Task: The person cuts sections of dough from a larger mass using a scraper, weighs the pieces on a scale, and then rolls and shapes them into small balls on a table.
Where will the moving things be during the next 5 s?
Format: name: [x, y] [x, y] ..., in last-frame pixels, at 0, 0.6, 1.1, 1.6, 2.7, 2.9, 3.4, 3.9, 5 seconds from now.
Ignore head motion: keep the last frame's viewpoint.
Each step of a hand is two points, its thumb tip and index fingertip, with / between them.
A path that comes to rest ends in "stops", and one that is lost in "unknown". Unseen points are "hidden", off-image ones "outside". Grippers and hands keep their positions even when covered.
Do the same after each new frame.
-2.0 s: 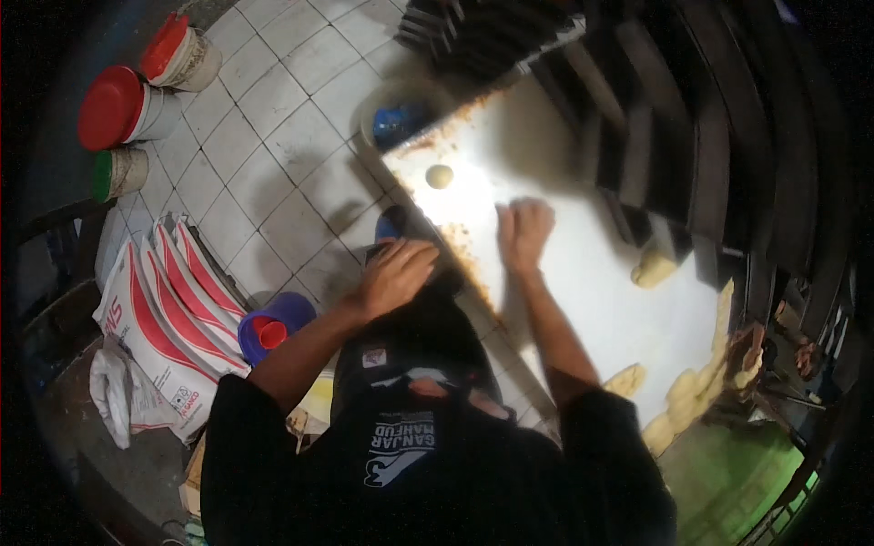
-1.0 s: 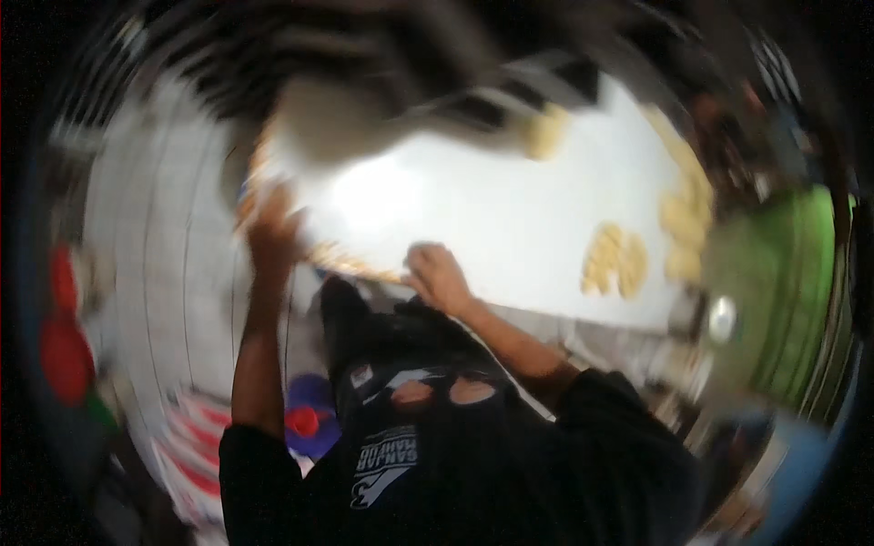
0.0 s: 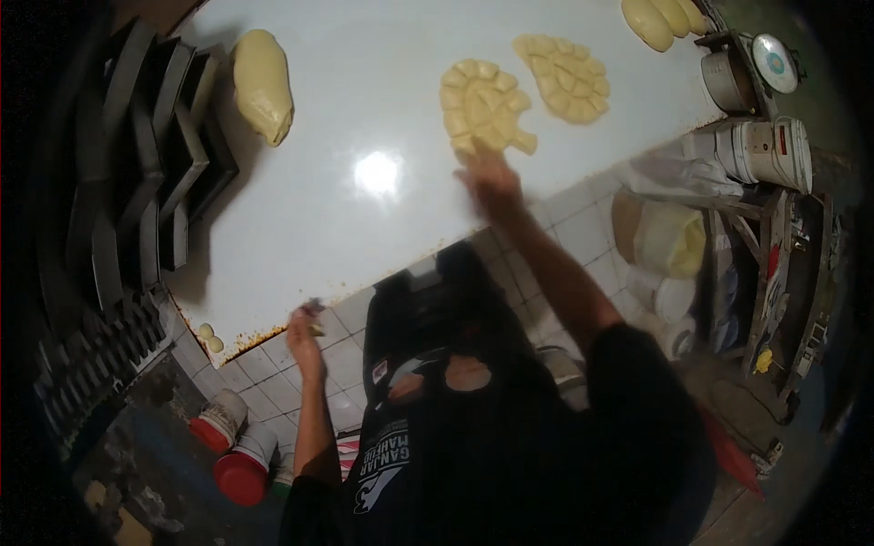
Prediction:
small dough ball: [314, 328] hidden hidden hidden hidden hidden hidden hidden [195, 305]
left hand: [305, 313]/[315, 305] [309, 298]/[306, 291] [314, 246]/[311, 239] [295, 276]/[290, 276] [302, 284]/[298, 290] [289, 278]/[285, 278] [284, 322]/[276, 317] [264, 352]/[253, 346] [320, 231]/[319, 221]
right hand: [456, 181]/[464, 167] [340, 263]/[342, 252] [361, 258]/[364, 251] [328, 233]/[330, 228] [321, 232]/[321, 221] [313, 236]/[313, 228] [212, 331]/[202, 306] [268, 301]/[266, 292] [478, 175]/[488, 172]

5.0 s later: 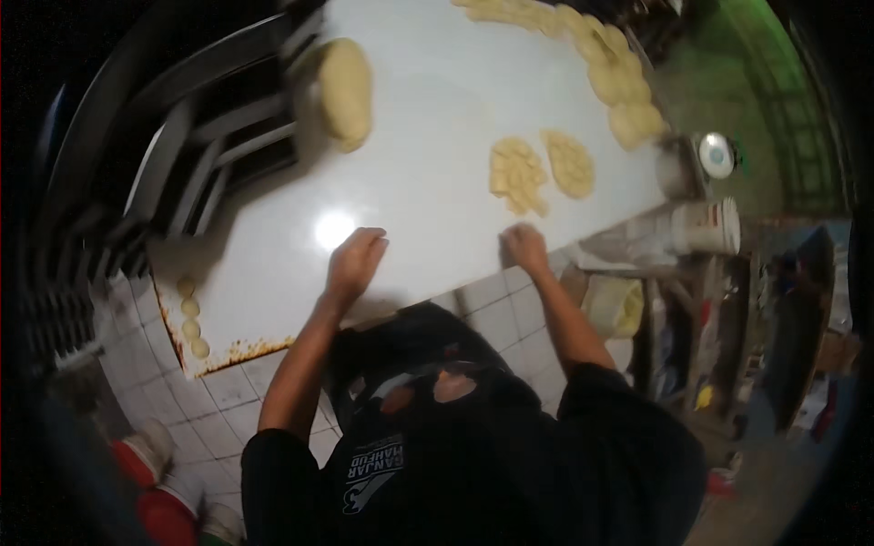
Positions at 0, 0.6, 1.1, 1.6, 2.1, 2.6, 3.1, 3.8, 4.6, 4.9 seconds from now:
small dough ball: hidden hidden [398, 249] hidden hidden hidden hidden [357, 241] [195, 279] [195, 279]
small dough ball: hidden [442, 284] hidden hidden hidden hidden hidden hidden [167, 293] [167, 293]
left hand: [382, 245]/[380, 237] [442, 280]/[442, 278] [341, 262]/[335, 239] [328, 288]/[326, 286] [305, 282]/[298, 280] [316, 275]/[311, 273] [296, 295]/[293, 294] [297, 320]/[289, 309] [341, 281]/[332, 256] [434, 263]/[427, 250]
right hand: [501, 234]/[506, 233] [497, 248]/[497, 239] [403, 254]/[408, 252] [365, 268]/[377, 258] [391, 190]/[392, 187] [351, 260]/[351, 245] [363, 264]/[372, 254] [361, 251]/[357, 230] [478, 248]/[490, 239] [502, 240]/[509, 232]

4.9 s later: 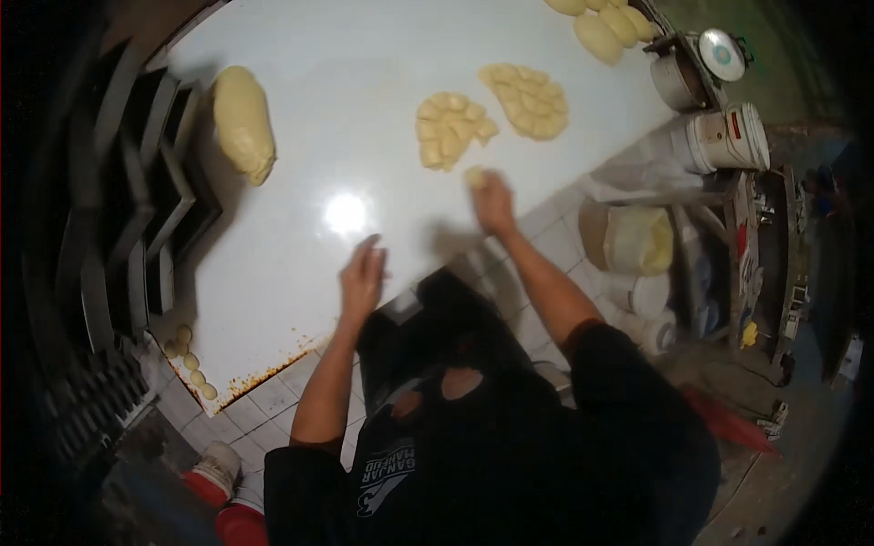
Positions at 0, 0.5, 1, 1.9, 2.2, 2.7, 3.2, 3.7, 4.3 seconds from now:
small dough ball: hidden [448, 237] hidden hidden hidden hidden hidden [195, 322] [195, 322]
left hand: [381, 256]/[375, 242] [323, 314]/[312, 295] [305, 278]/[295, 277] [276, 201]/[275, 196] [300, 289]/[288, 285] [306, 295]/[304, 296] [286, 278]/[284, 278] [286, 332]/[273, 324] [261, 338]/[247, 332]
right hand: [467, 202]/[474, 190] [442, 221]/[446, 215] [366, 254]/[363, 244] [328, 253]/[331, 251] [332, 269]/[333, 261] [346, 266]/[357, 253] [345, 231]/[343, 223] [220, 331]/[209, 307] [262, 276]/[264, 267]

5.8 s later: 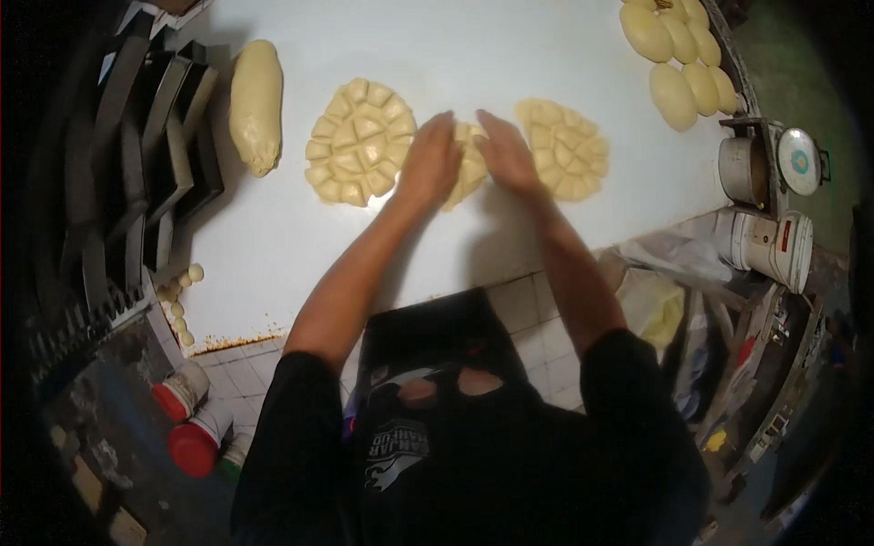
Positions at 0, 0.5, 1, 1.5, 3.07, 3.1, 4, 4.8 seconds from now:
partly used cluster of cut dough pieces: [466, 162] [316, 282] [271, 233] stops
left hand: [453, 149]/[451, 127] [305, 268]/[305, 230] [281, 290]/[258, 265] [303, 347]/[315, 343] [313, 243]/[309, 245] [319, 262]/[315, 265] [335, 288]/[327, 284] [321, 303]/[313, 293]
right hand: [485, 151]/[488, 132] [342, 254]/[338, 237] [297, 254]/[294, 238] [334, 327]/[340, 324] [383, 286]/[386, 279] [382, 293]/[384, 285] [361, 228]/[366, 219] [349, 286]/[357, 277]

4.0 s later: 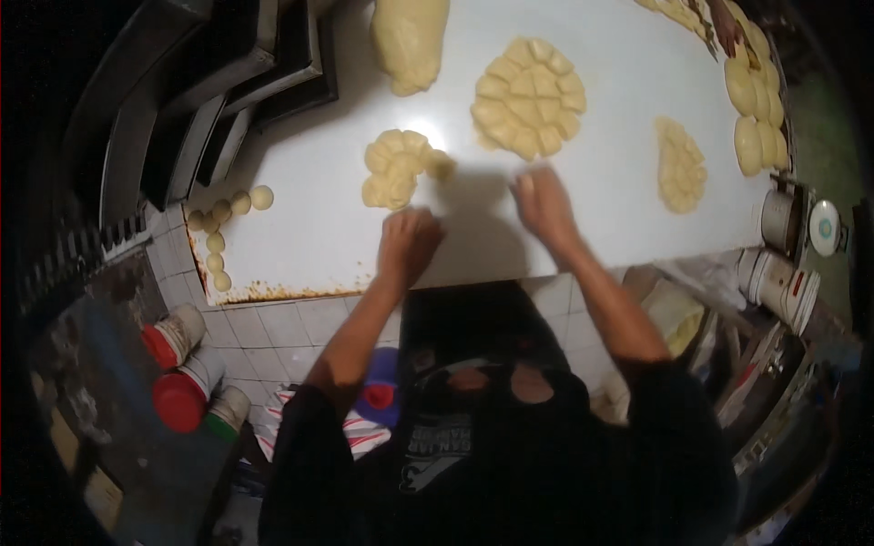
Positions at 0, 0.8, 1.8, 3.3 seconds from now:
small dough ball: hidden hidden [523, 231] [270, 171]
left hand: [445, 243]/[437, 238] [423, 258]/[414, 245] [443, 262]/[435, 251] [419, 240]/[421, 228]
right hand: [512, 186]/[517, 178] [463, 244]/[474, 237] [513, 231]/[517, 210] [449, 182]/[455, 154]

